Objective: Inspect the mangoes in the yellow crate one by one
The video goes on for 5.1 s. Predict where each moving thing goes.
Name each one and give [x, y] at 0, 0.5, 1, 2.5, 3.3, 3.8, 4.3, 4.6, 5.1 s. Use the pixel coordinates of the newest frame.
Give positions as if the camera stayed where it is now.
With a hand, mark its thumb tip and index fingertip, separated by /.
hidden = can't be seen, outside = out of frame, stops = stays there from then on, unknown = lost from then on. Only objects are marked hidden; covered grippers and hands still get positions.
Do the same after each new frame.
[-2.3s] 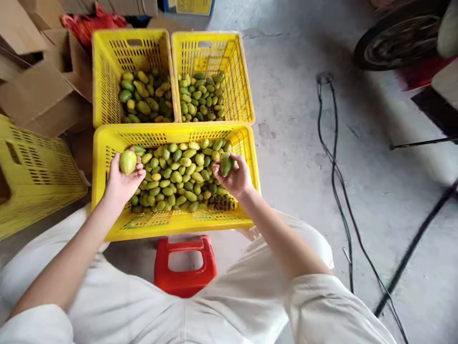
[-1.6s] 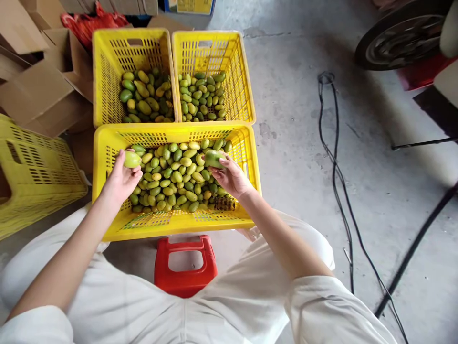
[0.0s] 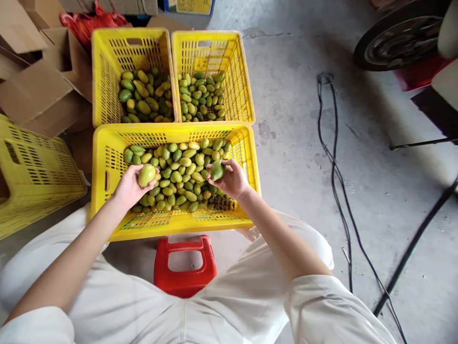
yellow-green mango: [147, 175] [141, 165] [135, 175] [156, 170] [150, 176] [147, 171] [139, 170] [143, 173] [150, 171]
green mango: [217, 170] [216, 164] [221, 160] [215, 164] [217, 165] [222, 164] [211, 168] [219, 171] [217, 172]
left hand: [146, 164]/[151, 165] [137, 150]/[135, 162] [139, 160]/[133, 164] [159, 172]/[157, 165] [155, 169]/[150, 167] [147, 157]/[154, 160] [141, 156]/[145, 158] [144, 156]/[149, 162] [150, 159]/[150, 159]
right hand: [218, 157]/[215, 163] [214, 160]/[214, 159] [223, 146]/[217, 158] [218, 154]/[216, 160] [212, 162]/[214, 153] [224, 148]/[218, 163] [211, 162]/[209, 161] [219, 159]/[215, 158] [211, 159]/[209, 160]

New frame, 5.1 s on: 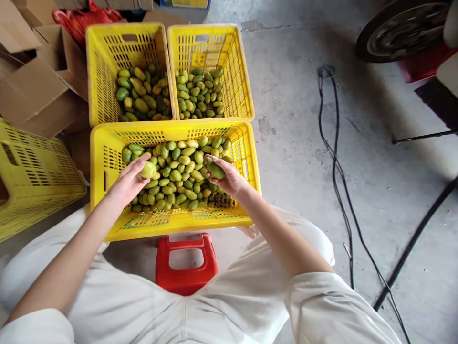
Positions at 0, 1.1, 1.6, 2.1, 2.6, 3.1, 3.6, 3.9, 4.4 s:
green mango: [215, 170] [217, 164] [212, 160] [213, 162] [212, 162] [211, 166] [214, 167] [212, 161] [224, 166]
left hand: [147, 158]/[147, 158] [146, 156]/[146, 161] [154, 170]/[144, 160] [142, 157]/[142, 159] [145, 156]/[150, 161] [147, 164]/[153, 158] [132, 147]/[146, 156] [144, 155]/[148, 162] [145, 160]/[154, 162]
right hand: [209, 157]/[207, 158] [216, 150]/[212, 153] [207, 165]/[208, 150] [205, 167]/[202, 158] [206, 168]/[210, 150] [203, 164]/[203, 157] [204, 163]/[212, 157] [203, 167]/[207, 153] [221, 147]/[220, 159]

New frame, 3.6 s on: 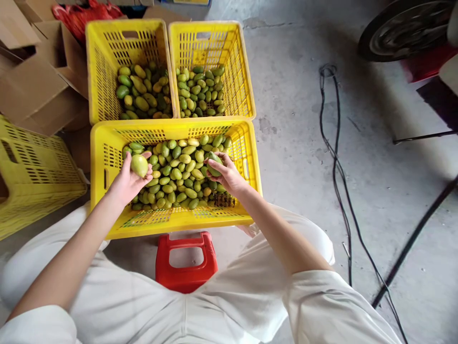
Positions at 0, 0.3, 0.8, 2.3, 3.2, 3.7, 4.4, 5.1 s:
yellow-green mango: [140, 165] [145, 170] [150, 168] [143, 169] [141, 172] [146, 170] [140, 167] [149, 168]
green mango: [215, 165] [213, 160] [225, 164] [214, 161] [215, 167] [220, 165] [209, 164] [214, 174]
left hand: [132, 145]/[147, 154] [145, 153]/[148, 160] [146, 158]/[154, 161] [142, 159]/[147, 158] [147, 157]/[139, 161] [148, 164]/[146, 158] [142, 156]/[144, 165] [146, 159]/[153, 157]
right hand: [205, 162]/[213, 156] [204, 165]/[208, 152] [222, 145]/[221, 158] [212, 160]/[212, 151] [216, 157]/[210, 151] [211, 168]/[214, 156] [210, 160]/[208, 153] [211, 155]/[209, 162]

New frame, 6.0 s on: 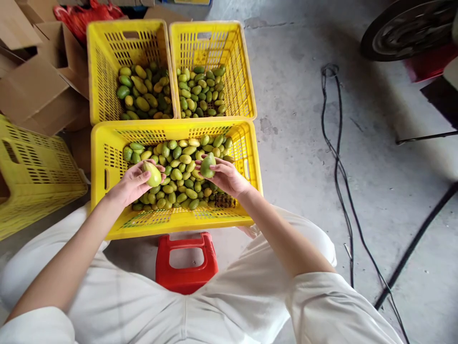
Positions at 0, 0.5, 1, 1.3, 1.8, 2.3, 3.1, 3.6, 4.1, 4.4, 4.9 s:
yellow-green mango: [152, 174] [143, 178] [142, 177] [142, 176] [138, 179] [144, 177] [141, 173] [131, 178] [137, 172] [137, 173] [142, 175]
green mango: [208, 165] [214, 168] [217, 173] [216, 174] [217, 176] [209, 169] [218, 166] [225, 171] [217, 166] [222, 167] [218, 163]
left hand: [155, 173]/[153, 165] [157, 168]/[150, 172] [157, 176]/[148, 168] [155, 169]/[148, 168] [151, 172]/[141, 171] [148, 159]/[148, 165] [142, 153]/[142, 164] [142, 167]/[134, 172] [130, 146]/[137, 163] [138, 152]/[134, 163] [142, 160]/[144, 165]
right hand: [208, 164]/[205, 159] [203, 167]/[206, 158] [207, 169]/[213, 162] [211, 159]/[212, 164] [208, 169]/[213, 163] [211, 170]/[206, 159] [217, 152]/[215, 157] [222, 157]/[225, 154] [220, 157]/[217, 156] [214, 154]/[214, 157] [221, 151]/[215, 154]

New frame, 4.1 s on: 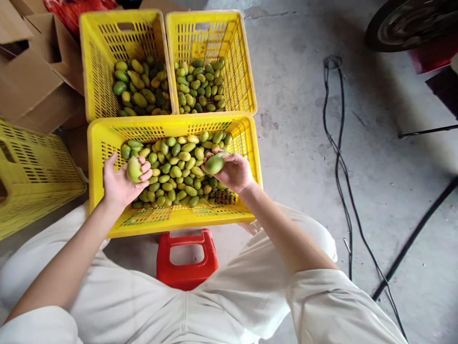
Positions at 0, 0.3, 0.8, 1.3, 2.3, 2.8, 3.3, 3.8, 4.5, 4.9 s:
yellow-green mango: [134, 170] [134, 171] [140, 173] [136, 180] [139, 178] [150, 173] [139, 177] [141, 181] [140, 177] [145, 180]
green mango: [216, 163] [221, 164] [217, 160] [221, 170] [219, 170] [206, 168] [218, 170] [210, 162] [225, 162] [225, 159]
left hand: [127, 144]/[134, 161] [135, 150]/[131, 161] [139, 158]/[141, 164] [149, 176]/[142, 173] [151, 173]/[136, 169] [155, 174]/[148, 164] [148, 170]/[143, 163] [153, 164]/[150, 167] [149, 167]/[148, 162] [157, 170]/[150, 174]
right hand: [219, 154]/[216, 153] [213, 151]/[213, 154] [220, 148]/[214, 150] [211, 159]/[215, 155] [208, 161]/[212, 157] [206, 168]/[203, 160] [209, 155]/[206, 159] [210, 159]/[207, 154] [225, 144]/[218, 151] [226, 143]/[218, 147]

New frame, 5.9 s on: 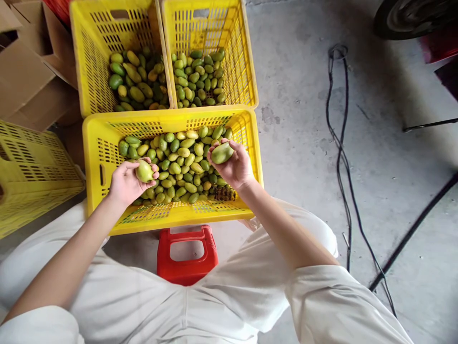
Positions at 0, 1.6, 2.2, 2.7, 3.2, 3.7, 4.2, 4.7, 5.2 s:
yellow-green mango: [144, 171] [137, 173] [139, 173] [143, 180] [139, 174] [149, 179] [185, 74] hidden hidden
green mango: [222, 153] [222, 164] [211, 157] [192, 164] hidden hidden hidden hidden hidden
left hand: [143, 163]/[145, 160] [147, 166]/[139, 161] [139, 161]/[143, 165] [146, 165]/[146, 170] [140, 156]/[137, 165] [145, 171]/[149, 169] [146, 38]/[173, 47] [74, 108]/[103, 102] [135, 181]/[131, 171]
right hand: [226, 140]/[224, 141] [211, 151]/[216, 147] [211, 149]/[208, 146] [185, 156]/[194, 152] [170, 150]/[166, 156] [196, 199]/[195, 196] [198, 197]/[196, 203] [199, 198]/[196, 205] [201, 200]/[199, 207]

